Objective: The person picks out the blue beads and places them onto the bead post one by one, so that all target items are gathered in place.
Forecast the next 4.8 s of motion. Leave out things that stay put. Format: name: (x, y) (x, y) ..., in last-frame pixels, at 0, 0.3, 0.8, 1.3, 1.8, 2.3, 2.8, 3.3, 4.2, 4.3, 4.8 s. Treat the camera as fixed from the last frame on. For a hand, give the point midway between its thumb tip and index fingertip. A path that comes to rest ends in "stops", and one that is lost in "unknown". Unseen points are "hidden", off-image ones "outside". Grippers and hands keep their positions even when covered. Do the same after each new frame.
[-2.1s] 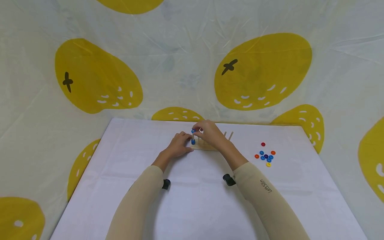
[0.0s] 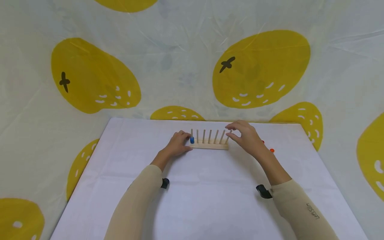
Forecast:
blue bead: (260, 151) (260, 151) (260, 151) (260, 151) (261, 151) (260, 151) (258, 147) (251, 139) (221, 124) (217, 125) (202, 125)
right hand: (231, 132) (246, 137) (261, 146) (264, 150) (264, 152) (264, 153) (261, 149) (254, 140) (224, 125) (220, 125) (205, 127)

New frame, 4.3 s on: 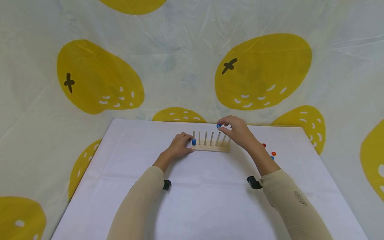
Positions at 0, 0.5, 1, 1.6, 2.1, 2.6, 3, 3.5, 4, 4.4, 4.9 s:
blue bead: (218, 126) (204, 126) (195, 129) (194, 132) (194, 132) (194, 139) stops
right hand: (222, 127) (206, 128) (198, 130) (196, 133) (197, 133) (199, 132) (208, 131) (234, 137) (257, 147) (266, 156) (267, 161)

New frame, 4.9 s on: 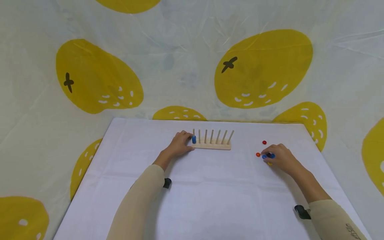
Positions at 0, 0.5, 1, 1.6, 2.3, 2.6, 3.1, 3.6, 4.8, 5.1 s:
blue bead: (264, 157) (264, 157) (264, 155) (251, 142) (232, 126) (220, 124) (201, 125) (194, 128) (194, 131) (194, 136)
right hand: (267, 159) (267, 159) (266, 157) (254, 145) (235, 128) (223, 126) (205, 127) (197, 129) (197, 132) (199, 131)

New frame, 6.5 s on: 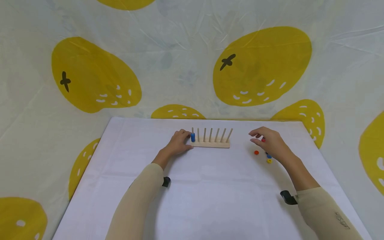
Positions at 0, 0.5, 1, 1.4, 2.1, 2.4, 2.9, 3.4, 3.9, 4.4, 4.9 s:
blue bead: (269, 157) (269, 157) (269, 157) (270, 156) (273, 159) (274, 157) (262, 142) (242, 129) (221, 124) (201, 124) (193, 126)
right hand: (255, 139) (271, 151) (274, 157) (275, 159) (277, 162) (278, 159) (266, 144) (245, 130) (224, 125) (205, 125) (196, 128)

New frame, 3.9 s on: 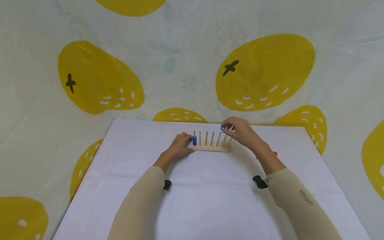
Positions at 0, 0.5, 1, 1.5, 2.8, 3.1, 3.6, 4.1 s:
blue bead: (223, 128) (203, 128) (195, 129) (194, 132) (195, 136) stops
right hand: (226, 130) (207, 129) (198, 131) (197, 134) (210, 133) (222, 135) (247, 143) (274, 153)

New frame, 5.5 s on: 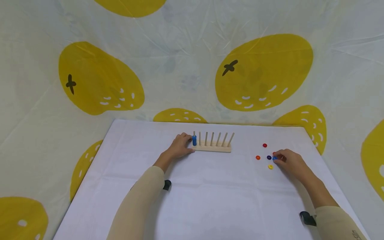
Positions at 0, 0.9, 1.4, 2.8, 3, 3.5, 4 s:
blue bead: (274, 158) (261, 145) (237, 133) (195, 131) stops
right hand: (278, 160) (265, 146) (240, 135) (199, 131) stops

